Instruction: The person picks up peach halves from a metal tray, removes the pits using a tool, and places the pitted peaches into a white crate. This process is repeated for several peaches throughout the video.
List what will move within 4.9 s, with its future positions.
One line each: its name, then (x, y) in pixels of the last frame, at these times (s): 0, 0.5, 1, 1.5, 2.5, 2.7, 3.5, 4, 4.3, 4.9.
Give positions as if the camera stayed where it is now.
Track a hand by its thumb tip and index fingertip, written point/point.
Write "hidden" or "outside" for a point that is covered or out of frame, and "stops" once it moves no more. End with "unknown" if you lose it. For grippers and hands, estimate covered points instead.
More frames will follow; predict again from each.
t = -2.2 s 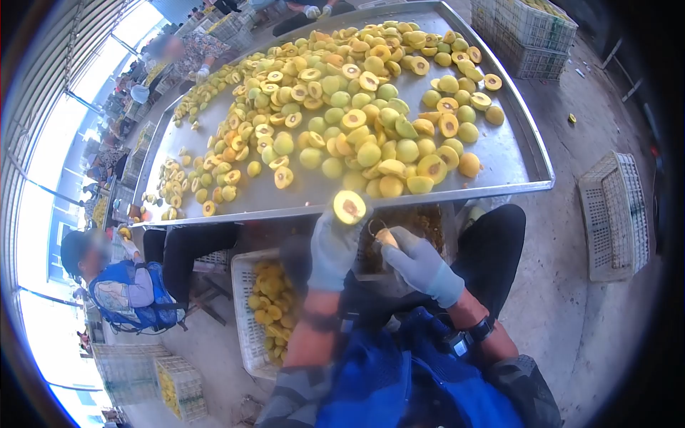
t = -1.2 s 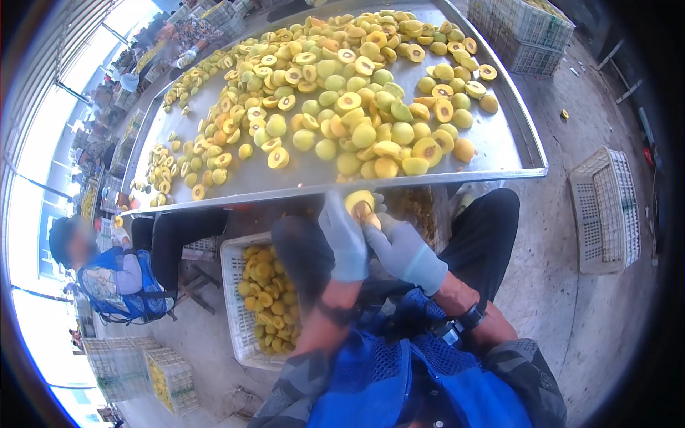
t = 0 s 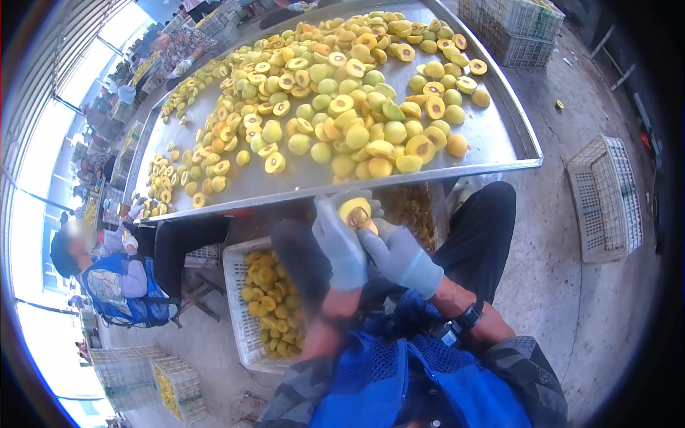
wooden-handled pitting tool: (366, 225) (368, 234) (380, 254) (391, 225) (371, 202) (364, 200) (360, 210) (356, 212) (355, 217) (356, 218)
pale yellow peach half: (354, 212) (361, 218) (375, 231) (245, 232) hidden hidden hidden hidden hidden hidden
orange-yellow peach half: hidden hidden hidden hidden (321, 175) (339, 188) (347, 195) stops
left hand: (323, 199)/(361, 193) (329, 200)/(367, 202) (352, 198)/(388, 227) (239, 223)/(244, 221) (319, 174)/(324, 165) (337, 186)/(349, 173) (325, 190)/(343, 177) (320, 193)/(343, 176) (322, 196)/(339, 180) (329, 201)/(341, 181)
right hand: (361, 233)/(361, 238) (365, 240)/(362, 259) (381, 241)/(393, 267) (394, 205)/(388, 236) (373, 205)/(371, 226) (366, 206)/(366, 225) (361, 213)/(360, 231) (357, 215)/(352, 242) (355, 220)/(351, 238) (358, 219)/(354, 247)

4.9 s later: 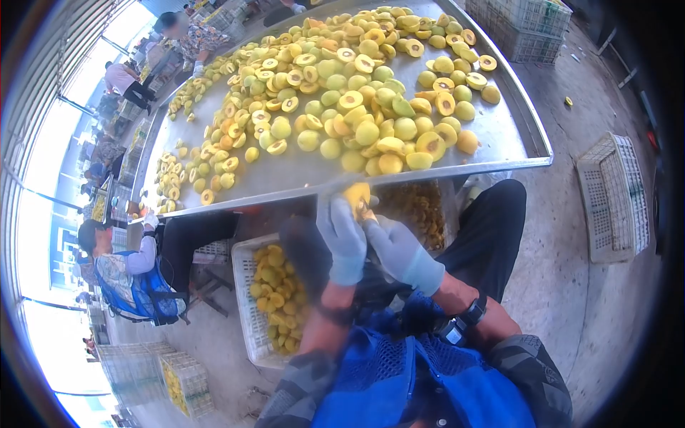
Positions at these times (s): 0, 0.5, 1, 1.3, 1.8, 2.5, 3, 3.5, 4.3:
wooden-handled pitting tool: (367, 216) (365, 223) (373, 243) (375, 244) (377, 232) (386, 217) (407, 214) (377, 208) (369, 212)
orange-yellow peach half: (356, 199) (356, 206) (373, 215) (366, 216) (346, 206) hidden hidden hidden hidden
greenish-yellow peach half: (331, 149) (331, 149) (331, 149) (331, 149) (331, 149) (331, 149) (308, 140) (323, 180) (352, 203)
left hand: (340, 199)/(352, 179) (323, 189)/(360, 188) (357, 192)/(376, 203) (337, 186)/(376, 205) (317, 188)/(350, 188) (277, 180)/(271, 174) (340, 146)/(328, 138) (311, 183)/(317, 161) (336, 192)/(354, 178)
right hand: (369, 217)/(365, 246) (366, 225)/(370, 257) (377, 227)/(383, 257) (382, 225)/(384, 256) (389, 216)/(391, 250) (389, 200)/(381, 228) (409, 196)/(398, 224) (380, 214)/(374, 229) (368, 219)/(369, 225)

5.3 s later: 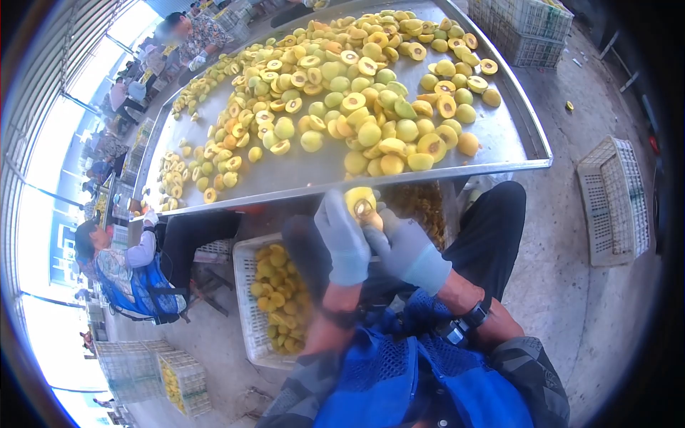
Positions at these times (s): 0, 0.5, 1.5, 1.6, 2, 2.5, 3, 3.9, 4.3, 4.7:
wooden-handled pitting tool: (370, 218) (369, 222) (376, 227) (377, 226) (367, 238) (382, 235) (424, 218) (360, 225) (255, 281) (341, 211)
greenish-yellow peach half: (360, 203) (359, 209) (372, 206) (374, 206) (365, 219) (357, 206) (226, 257) (270, 321) (230, 285) (233, 307)
left hand: (340, 191)/(362, 186) (333, 197)/(356, 190) (346, 197)/(364, 192) (344, 195)/(369, 190) (335, 183)/(383, 210) (337, 181)/(376, 187) (250, 251)/(229, 243) (265, 319)/(267, 313) (237, 287)/(242, 270) (235, 302)/(236, 298)
right hand: (368, 226)/(374, 228) (365, 230)/(365, 237) (370, 235)/(367, 254) (372, 233)/(371, 257) (370, 237)/(382, 269) (392, 222)/(390, 255) (425, 197)/(413, 217) (351, 240)/(351, 240) (254, 291)/(252, 277) (333, 228)/(333, 217)

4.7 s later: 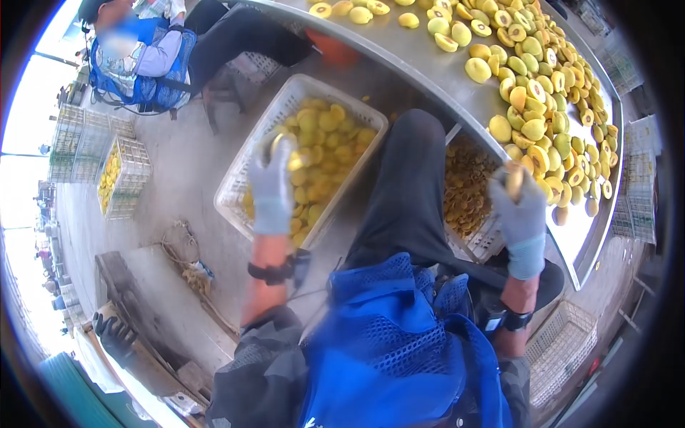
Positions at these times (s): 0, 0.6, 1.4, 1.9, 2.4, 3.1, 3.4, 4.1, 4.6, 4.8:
wooden-handled pitting tool: (515, 180) (517, 225) (533, 226) (511, 238) (498, 221) (502, 220) (492, 216) (481, 210) (487, 212) (489, 217)
left hand: (283, 144)/(284, 137) (302, 217)/(287, 213) (289, 182)/(284, 185) (306, 150)/(299, 141) (286, 159)/(273, 148) (258, 185)/(241, 185) (262, 197)/(243, 197) (260, 196)/(253, 195) (281, 140)/(269, 148) (285, 136)/(270, 142)
right hand: (493, 183)/(497, 172) (505, 232)/(511, 221) (520, 232)/(525, 221) (500, 241)/(506, 234) (488, 225)/(492, 219) (492, 224)/(496, 217) (483, 221)/(486, 213) (471, 216)/(473, 209) (477, 217)/(479, 211) (478, 222)/(483, 218)

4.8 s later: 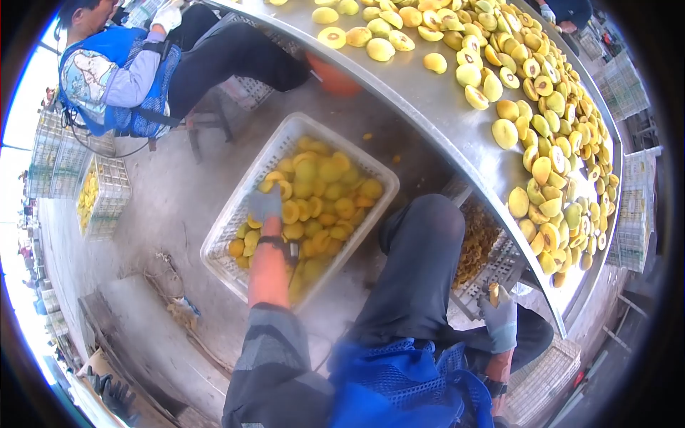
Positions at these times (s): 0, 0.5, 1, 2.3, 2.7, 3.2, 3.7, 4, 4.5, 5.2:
wooden-handled pitting tool: (495, 293) (494, 292) (484, 288) (494, 296) (491, 291) (491, 285) (487, 286) (480, 286) (489, 288) (511, 295)
left hand: (279, 184)/(262, 188) (307, 148)/(298, 140) (314, 159)/(313, 139) (334, 193)/(329, 182) (334, 192)/(332, 181) (244, 233)/(230, 228) (247, 227)/(238, 229) (251, 224)/(246, 226) (260, 221)/(248, 214) (278, 186)/(268, 175)
right hand: (484, 299)/(488, 292) (484, 297)/(489, 293) (474, 293)/(478, 288) (484, 300)/(486, 291) (481, 296)/(483, 287) (480, 291)/(482, 282) (476, 292)/(478, 285) (469, 292)/(471, 284) (477, 292)/(480, 286) (501, 299)/(507, 290)

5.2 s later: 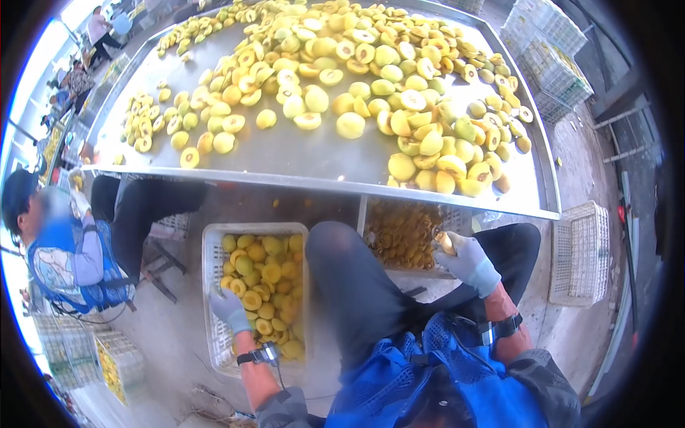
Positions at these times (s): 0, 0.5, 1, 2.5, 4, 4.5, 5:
wooden-handled pitting tool: (445, 243) (444, 248) (471, 235) (469, 227) (477, 256) (455, 238) (445, 235)
golden peach half: hidden hidden (392, 116) (460, 210) (484, 234) (455, 221) (444, 218)
left hand: (225, 287)/(216, 284) (403, 122)/(388, 115) (401, 118)/(388, 111) (444, 196)/(453, 192) (486, 206)/(493, 223) (439, 187)/(460, 205) (433, 192)/(447, 206)
right hand: (436, 255)/(440, 242) (439, 260)/(439, 248) (465, 243)/(460, 239) (473, 238)/(466, 242) (482, 249)/(477, 277) (457, 246)/(442, 248) (446, 248)/(450, 243)

